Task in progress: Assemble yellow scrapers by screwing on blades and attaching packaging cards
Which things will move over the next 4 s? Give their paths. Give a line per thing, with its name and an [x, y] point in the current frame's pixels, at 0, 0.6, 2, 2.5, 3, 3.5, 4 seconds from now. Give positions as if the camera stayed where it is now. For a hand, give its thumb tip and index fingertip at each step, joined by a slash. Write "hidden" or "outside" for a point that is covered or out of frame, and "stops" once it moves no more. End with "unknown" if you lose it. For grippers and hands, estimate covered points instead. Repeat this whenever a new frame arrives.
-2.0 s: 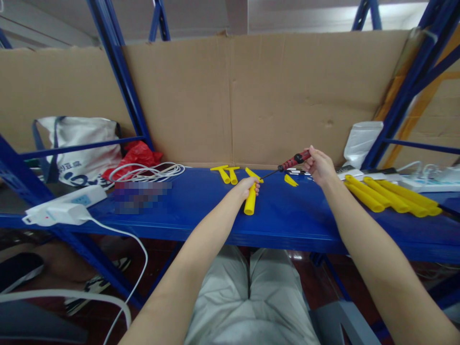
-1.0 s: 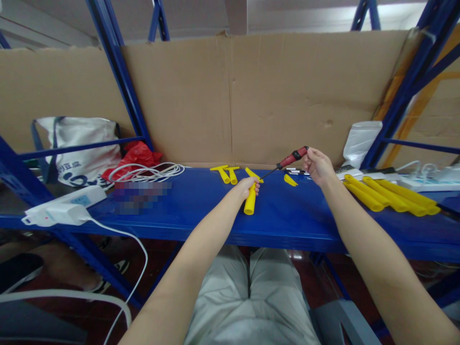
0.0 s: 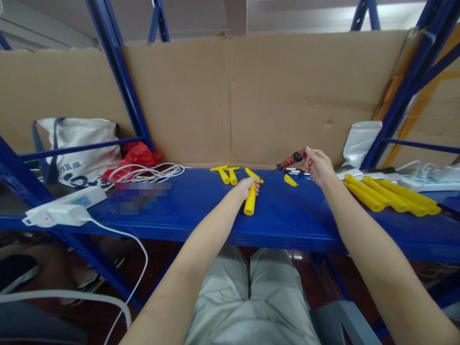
red and black screwdriver: [291, 161] [291, 160] [294, 163] [291, 168] [276, 183] [271, 186] [273, 188]
left hand: [259, 183]/[258, 180] [258, 182]/[258, 180] [259, 181]/[258, 180] [259, 181]/[259, 180] [259, 181]/[258, 179] [259, 180]/[259, 179] [262, 182]/[262, 168]
right hand: [304, 146]/[310, 154] [305, 144]/[306, 153] [307, 147]/[316, 154] [301, 156]/[307, 158] [289, 176]/[288, 180] [284, 182]/[284, 187] [301, 174]/[299, 177]

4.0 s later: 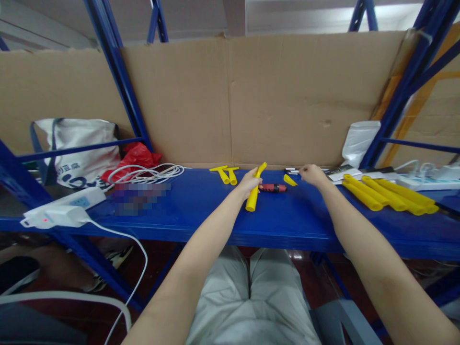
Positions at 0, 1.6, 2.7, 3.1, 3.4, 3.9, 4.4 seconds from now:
yellow T-shaped scraper: [254, 190] [257, 189] [265, 181] stops
left hand: [262, 182]/[261, 168] [261, 188]/[273, 176] [265, 188]/[275, 176] [265, 188]/[275, 177] [265, 188]/[275, 179] [265, 187]/[276, 179] [265, 184]/[276, 175]

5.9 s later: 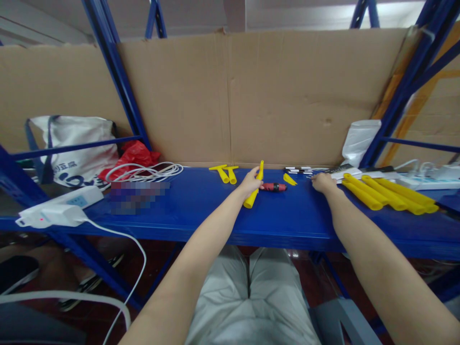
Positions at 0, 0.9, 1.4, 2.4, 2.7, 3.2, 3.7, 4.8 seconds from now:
left hand: [262, 183]/[260, 166] [263, 183]/[261, 166] [263, 184]/[261, 166] [268, 185]/[267, 170] [270, 187]/[271, 171] stops
right hand: [313, 180]/[309, 179] [303, 180]/[300, 181] [302, 181]/[297, 182] [281, 171]/[282, 168] [274, 173]/[277, 170] [273, 173]/[275, 169] [274, 173]/[276, 169] [272, 171]/[270, 173]

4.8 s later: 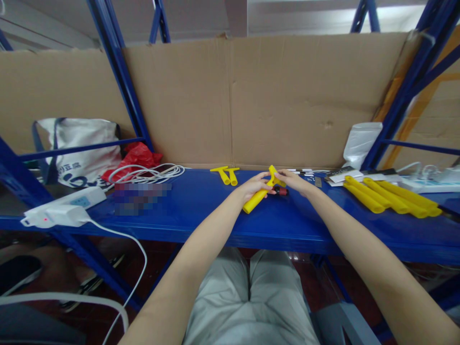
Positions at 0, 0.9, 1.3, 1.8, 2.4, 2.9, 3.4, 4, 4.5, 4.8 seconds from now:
red and black screwdriver: [278, 191] [278, 191] [269, 190] [270, 179] [291, 167] [298, 162] [298, 160] [298, 161] [295, 161] [290, 163]
left hand: [272, 189]/[274, 172] [259, 179]/[252, 167] [257, 180]/[250, 167] [256, 179]/[249, 167] [260, 181]/[255, 169] [262, 187]/[261, 175] [265, 189]/[266, 178] [266, 189]/[266, 178] [265, 189]/[266, 178] [262, 188]/[262, 176]
right hand: [273, 173]/[271, 175] [274, 183]/[275, 180] [275, 197]/[279, 194] [278, 174]/[286, 179] [300, 148]/[305, 157] [315, 143]/[318, 154] [316, 142]/[319, 155] [315, 142]/[320, 154] [312, 145]/[315, 152] [303, 151]/[305, 151]

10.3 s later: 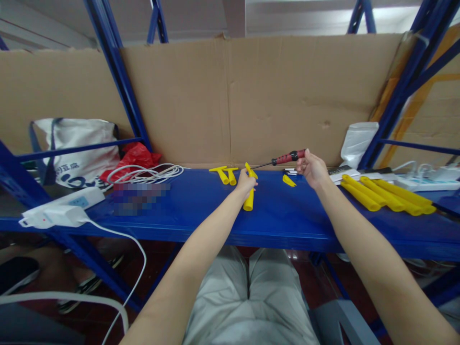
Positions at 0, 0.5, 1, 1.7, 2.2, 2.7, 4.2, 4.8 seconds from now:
red and black screwdriver: [286, 158] [287, 163] [287, 162] [286, 160] [291, 174] [291, 187] stops
yellow T-shaped scraper: [250, 191] [250, 191] [250, 191] [250, 192] [246, 182] [252, 187] stops
black and white packaging card: hidden hidden hidden hidden hidden [297, 171] hidden [302, 142]
left hand: [254, 181]/[249, 169] [254, 181]/[249, 169] [254, 181]/[249, 169] [253, 181]/[249, 169] [250, 177]/[253, 166] [257, 175]/[256, 169] [254, 183]/[260, 183] [249, 181]/[254, 179]
right hand: [304, 144]/[304, 156] [300, 150]/[305, 158] [304, 149]/[302, 158] [300, 149]/[303, 158] [303, 163]/[302, 165] [300, 180]/[303, 182] unknown

